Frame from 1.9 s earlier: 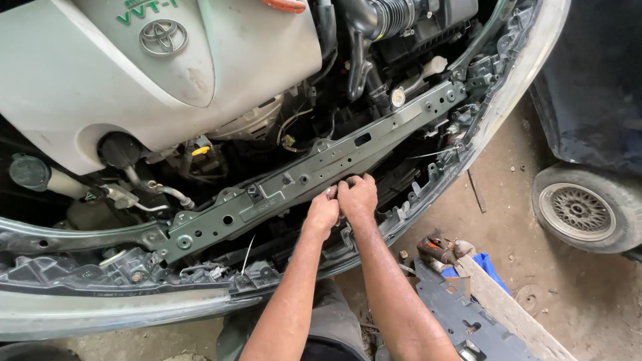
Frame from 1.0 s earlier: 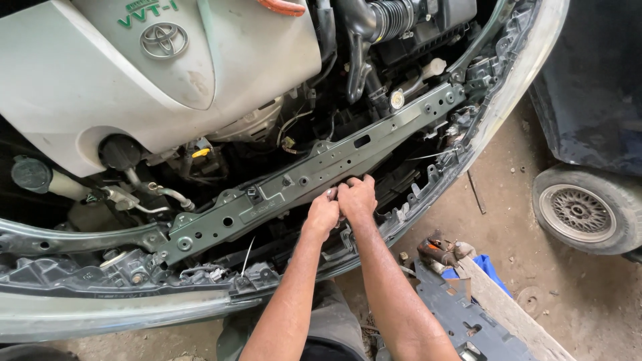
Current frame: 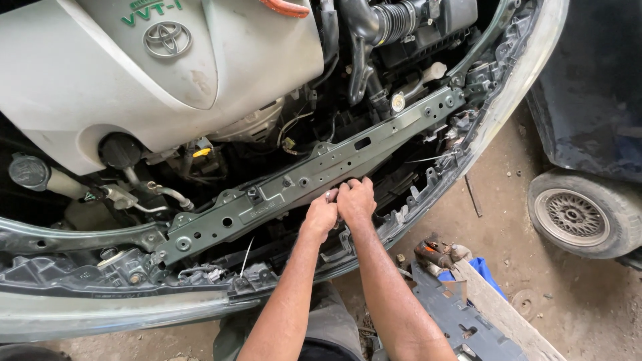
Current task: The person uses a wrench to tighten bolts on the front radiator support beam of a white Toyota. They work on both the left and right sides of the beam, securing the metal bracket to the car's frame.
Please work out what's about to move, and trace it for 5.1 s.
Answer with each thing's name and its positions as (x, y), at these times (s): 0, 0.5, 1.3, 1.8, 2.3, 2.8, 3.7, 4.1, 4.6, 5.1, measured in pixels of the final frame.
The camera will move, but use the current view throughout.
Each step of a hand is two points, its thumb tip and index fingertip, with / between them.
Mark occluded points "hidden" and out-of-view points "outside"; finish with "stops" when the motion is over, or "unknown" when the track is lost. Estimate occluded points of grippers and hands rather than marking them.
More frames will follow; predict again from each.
small silver wrench: (329, 195) (330, 195) (329, 195) (329, 195) (328, 195) (331, 182) (339, 154) (336, 146) (338, 145) hidden
left hand: (339, 207)/(345, 191) (341, 206)/(348, 200) (340, 206)/(345, 191) (340, 207)/(344, 190) (337, 206)/(341, 189) (334, 207)/(337, 189) (344, 175)/(333, 145) (340, 181)/(328, 138) (344, 181)/(328, 140) (345, 183)/(331, 144)

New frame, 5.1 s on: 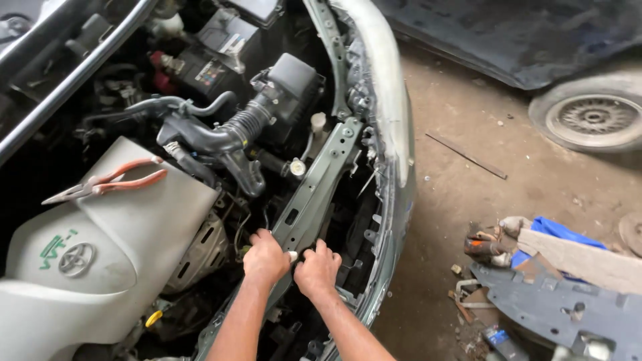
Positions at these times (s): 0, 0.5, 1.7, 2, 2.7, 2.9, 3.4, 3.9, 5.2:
left hand: (293, 256)/(261, 234) (292, 261)/(258, 241) (285, 255)/(249, 229) stops

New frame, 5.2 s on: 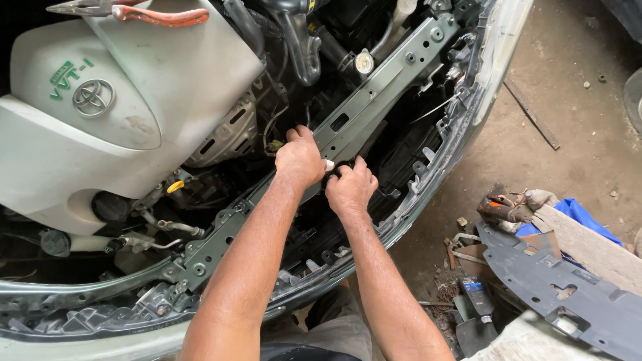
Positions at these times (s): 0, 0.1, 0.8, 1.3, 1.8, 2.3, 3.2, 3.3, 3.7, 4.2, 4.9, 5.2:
right hand: (334, 176)/(338, 171) (336, 177)/(338, 172) (335, 175)/(338, 170) (334, 176)/(342, 169) (335, 178)/(340, 171) (389, 202)/(391, 201) (370, 219)/(375, 215) (369, 220)/(375, 215) (368, 225)/(373, 219) (378, 210)/(375, 204) (338, 181)/(346, 196) (340, 182)/(348, 199)

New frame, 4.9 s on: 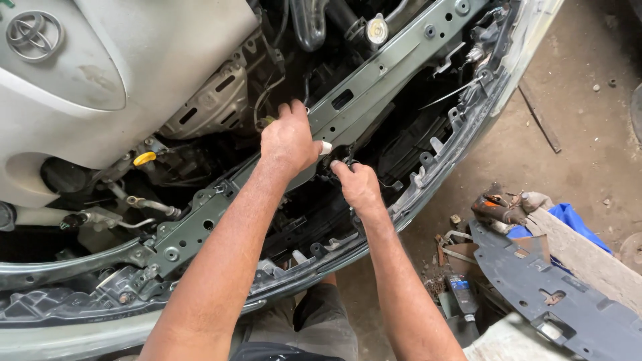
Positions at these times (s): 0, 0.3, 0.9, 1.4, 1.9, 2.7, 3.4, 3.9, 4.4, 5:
small silver wrench: (307, 111) (308, 114) (270, 130) (271, 125) (273, 126) hidden hidden hidden hidden hidden
small metal bolt: hidden hidden (368, 182) hidden hidden hidden hidden hidden (335, 129) (333, 153)
left hand: (325, 150)/(296, 111) (322, 152)/(293, 113) (289, 162)/(261, 137) (302, 155)/(261, 126) (308, 165)/(264, 134) (302, 159)/(268, 140) (302, 161)/(266, 140) (311, 158)/(268, 142) stops
right hand: (335, 163)/(341, 180) (338, 164)/(343, 183) (372, 173)/(362, 168) (314, 140)/(306, 100) (323, 157)/(315, 123) (326, 159)/(314, 127) (320, 157)/(308, 119) (308, 127)/(301, 106) (342, 113)/(329, 110) (331, 155)/(334, 150)

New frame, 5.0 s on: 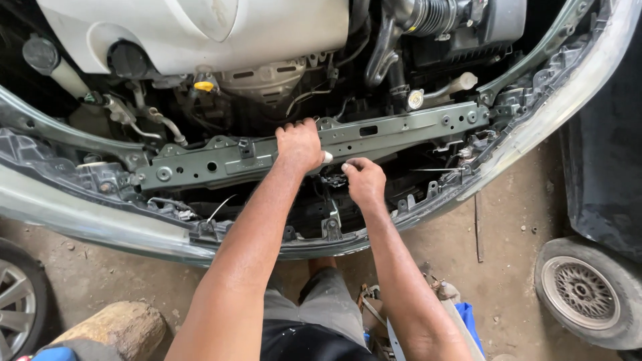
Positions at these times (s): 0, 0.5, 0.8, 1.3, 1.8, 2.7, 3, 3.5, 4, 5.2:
left hand: (327, 161)/(303, 128) (330, 163)/(306, 129) (329, 162)/(310, 130) (333, 164)/(309, 125) (328, 160)/(308, 130) (330, 165)/(308, 133) (330, 165)/(307, 131) (329, 164)/(307, 133) (330, 163)/(308, 132) (309, 135)/(308, 135)
right hand: (344, 169)/(346, 166) (360, 169)/(362, 164) (361, 196)/(356, 192) (355, 187)/(351, 192) (347, 170)/(350, 185) (356, 179)/(360, 189) (360, 173)/(357, 168) (339, 174)/(346, 168) (334, 174)/(342, 174) (344, 173)/(348, 172)

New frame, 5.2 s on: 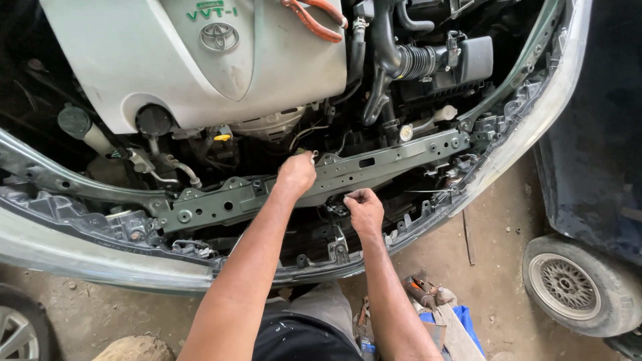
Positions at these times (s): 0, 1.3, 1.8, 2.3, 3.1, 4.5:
small silver wrench: (315, 154) (332, 203) (333, 201) (331, 205) (332, 207) (334, 211)
left hand: (311, 164)/(310, 164) (337, 212)/(340, 202) (337, 212)/(339, 212) (339, 214)/(342, 206) (336, 215)/(340, 203) (336, 218)/(334, 198)

